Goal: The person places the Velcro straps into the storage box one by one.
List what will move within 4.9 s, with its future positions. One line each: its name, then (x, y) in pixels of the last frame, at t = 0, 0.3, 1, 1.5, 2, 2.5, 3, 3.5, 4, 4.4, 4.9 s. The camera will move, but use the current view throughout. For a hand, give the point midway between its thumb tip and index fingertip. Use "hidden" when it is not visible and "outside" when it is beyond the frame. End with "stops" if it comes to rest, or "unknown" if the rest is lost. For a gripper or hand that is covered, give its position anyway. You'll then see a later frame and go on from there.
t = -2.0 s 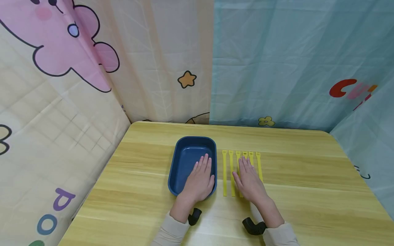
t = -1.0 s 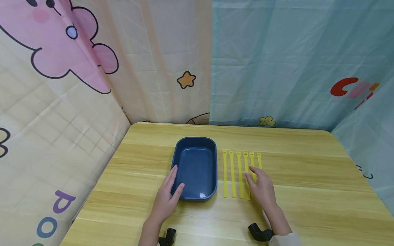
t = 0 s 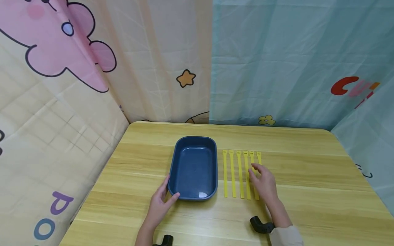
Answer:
right hand: (249, 169) (245, 163) (231, 154) (226, 151) (225, 151) (225, 152) (225, 152) (225, 152) (223, 154) (224, 151) (225, 147)

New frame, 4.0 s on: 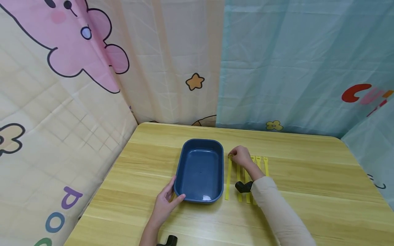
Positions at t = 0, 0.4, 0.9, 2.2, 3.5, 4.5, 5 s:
yellow Velcro strap: (228, 178) (228, 175) (229, 170) (232, 165) (230, 156) (207, 165) (196, 171)
right hand: (230, 157) (230, 154) (231, 150) (234, 145) (232, 136) (208, 146) (196, 153)

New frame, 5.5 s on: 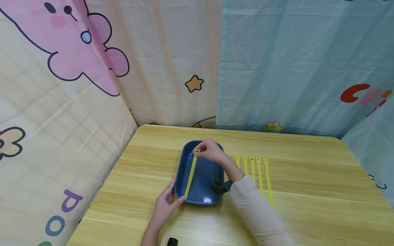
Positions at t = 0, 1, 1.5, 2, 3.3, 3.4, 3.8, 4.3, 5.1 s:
right hand: (192, 154) (191, 151) (191, 152) (191, 154) (192, 154) (192, 154) (192, 150) (195, 147) (204, 144)

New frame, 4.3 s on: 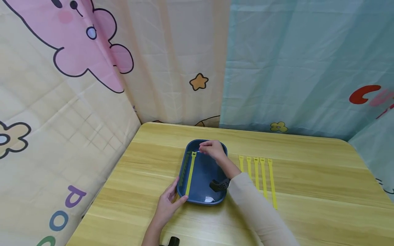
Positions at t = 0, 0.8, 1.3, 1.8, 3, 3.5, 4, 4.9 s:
yellow Velcro strap: (242, 167) (242, 167) (242, 167) (242, 167) (242, 167) (242, 167) (242, 167) (242, 179)
right hand: (199, 147) (208, 143) (220, 143) (229, 144) (241, 153) (242, 156) stops

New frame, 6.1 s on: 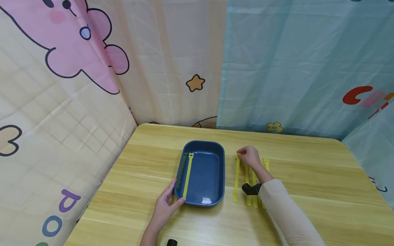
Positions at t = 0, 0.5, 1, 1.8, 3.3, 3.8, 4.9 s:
yellow Velcro strap: (236, 178) (236, 175) (235, 175) (235, 172) (235, 158) (233, 155) (214, 162)
right hand: (237, 155) (237, 152) (236, 151) (236, 147) (238, 137) (237, 133) (217, 142)

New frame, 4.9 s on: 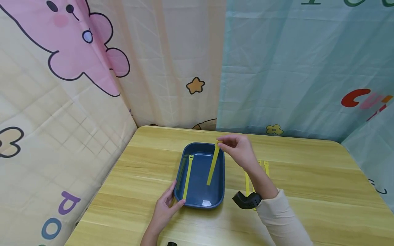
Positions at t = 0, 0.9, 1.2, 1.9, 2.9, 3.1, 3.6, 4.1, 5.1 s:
yellow Velcro strap: (214, 163) (199, 176) (195, 181) (192, 180) stops
right hand: (216, 143) (201, 155) (198, 159) (195, 160) (193, 159) (193, 158) (193, 159) stops

